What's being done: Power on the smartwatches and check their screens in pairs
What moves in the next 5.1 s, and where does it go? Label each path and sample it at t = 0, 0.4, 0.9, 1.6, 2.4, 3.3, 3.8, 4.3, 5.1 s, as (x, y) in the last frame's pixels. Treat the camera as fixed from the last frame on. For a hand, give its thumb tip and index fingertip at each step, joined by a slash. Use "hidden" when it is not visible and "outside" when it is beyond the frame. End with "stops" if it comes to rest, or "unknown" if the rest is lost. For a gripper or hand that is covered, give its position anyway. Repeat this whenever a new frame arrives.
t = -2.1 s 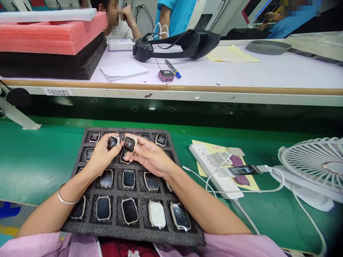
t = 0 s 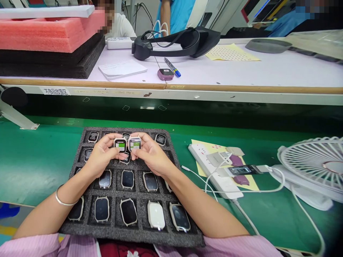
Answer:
silver square smartwatch: (121, 145) (121, 148) (121, 147) (121, 145) (120, 143) (114, 139) (130, 175) hidden (115, 138)
silver square smartwatch: (135, 144) (135, 145) (134, 145) (134, 145) (136, 141) (173, 226) (206, 189) (140, 143) (132, 141)
left hand: (123, 148)/(121, 138) (121, 146)/(122, 140) (122, 147)/(121, 140) (122, 150)/(122, 139) (125, 149)/(122, 133) (120, 143)/(120, 121) (140, 207)/(144, 147) unknown
right hand: (130, 150)/(130, 137) (130, 145)/(130, 138) (131, 150)/(130, 138) (131, 152)/(131, 139) (133, 147)/(133, 135) (154, 232)/(167, 209) (169, 183)/(188, 143) (142, 149)/(138, 128) (132, 144)/(131, 133)

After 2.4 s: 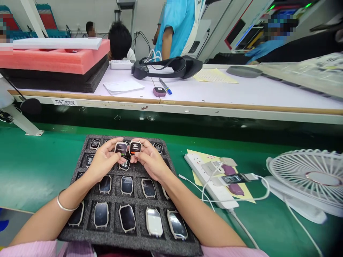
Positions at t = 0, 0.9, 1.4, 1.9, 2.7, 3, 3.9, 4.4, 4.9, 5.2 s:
silver square smartwatch: (121, 149) (117, 144) (130, 171) hidden (117, 144) (119, 143) (120, 145) stops
silver square smartwatch: (135, 148) (163, 206) (188, 181) (139, 148) (132, 148) stops
left hand: (125, 154)/(123, 140) (122, 147)/(122, 129) (138, 197)/(142, 149) unknown
right hand: (133, 154)/(133, 142) (150, 218)/(156, 188) (162, 179)/(174, 146) (141, 153)/(137, 136) (132, 150)/(131, 141) (132, 154)/(131, 140) stops

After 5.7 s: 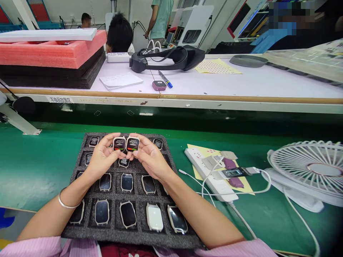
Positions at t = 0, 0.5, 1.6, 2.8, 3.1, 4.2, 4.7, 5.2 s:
silver square smartwatch: (119, 143) (122, 147) (118, 104) (118, 139) (118, 145) (121, 145) (118, 142) (119, 143)
silver square smartwatch: (132, 143) (135, 146) (136, 103) (136, 140) (134, 145) (134, 145) (135, 141) (135, 142)
left hand: (124, 152)/(119, 136) (122, 149)/(122, 138) (123, 114)/(119, 87) (125, 149)/(120, 123) (126, 149)/(121, 133) (124, 146)/(121, 136) (117, 143)/(117, 133) (117, 141)/(118, 134)
right hand: (131, 152)/(130, 136) (131, 148)/(132, 139) (141, 92)/(133, 89) (136, 152)/(132, 127) (134, 148)/(130, 135) (132, 146)/(130, 137) (134, 148)/(132, 135) (135, 147)/(132, 134)

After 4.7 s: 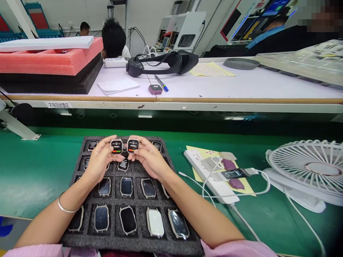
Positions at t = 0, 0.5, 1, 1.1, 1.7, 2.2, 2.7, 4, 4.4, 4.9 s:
silver square smartwatch: (116, 146) (117, 147) (118, 147) (118, 148) (143, 156) (143, 164) stops
silver square smartwatch: (133, 145) (133, 145) (133, 146) (134, 146) (159, 154) (160, 162) (163, 162) stops
silver square smartwatch: (78, 180) (78, 180) (78, 180) (78, 180) (78, 180) (78, 180) (82, 186) (112, 148) stops
silver square smartwatch: (105, 187) (105, 187) (105, 187) (105, 187) (105, 187) (105, 187) (105, 188) (124, 149) stops
left hand: (115, 147)/(116, 137) (115, 145)/(117, 138) (117, 145)/(118, 138) (117, 145)/(118, 139) (147, 167)/(144, 149) (140, 173)/(138, 154) (87, 186)/(80, 182) (118, 152)/(116, 142) stops
right hand: (133, 151)/(130, 138) (133, 151)/(131, 138) (130, 148)/(131, 140) (129, 147)/(131, 141) (161, 165)/(157, 144) (161, 170)/(155, 154) (107, 190)/(110, 183) (127, 153)/(121, 143) (129, 152)/(122, 143) (129, 155)/(121, 144)

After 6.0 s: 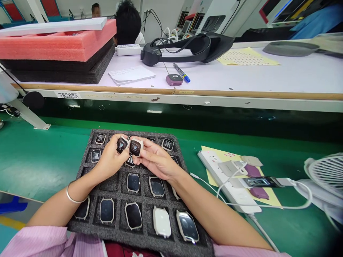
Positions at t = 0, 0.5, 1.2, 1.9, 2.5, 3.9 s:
silver square smartwatch: (135, 148) (136, 147) (135, 148) (141, 141) (143, 142) (142, 144)
left hand: (128, 148)/(127, 139) (128, 149)/(127, 138) (128, 148)/(127, 139) (128, 135)/(126, 134) (130, 141)/(126, 134) (130, 151)/(127, 138)
right hand: (140, 151)/(131, 139) (140, 151)/(131, 139) (140, 151)/(131, 140) (144, 139)/(138, 134) (141, 146)/(140, 135) (138, 152)/(139, 138)

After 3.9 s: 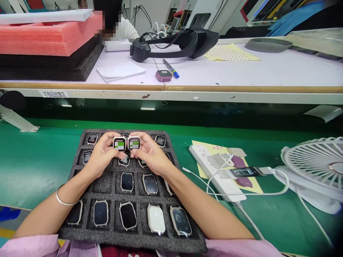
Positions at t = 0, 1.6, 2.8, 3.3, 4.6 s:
silver square smartwatch: (119, 143) (120, 146) hidden (57, 170) (116, 142)
silver square smartwatch: (134, 143) (134, 144) hidden (197, 182) (131, 142)
dark grey foam watch tray: (127, 172) (127, 172) (127, 172) (126, 171) (125, 154)

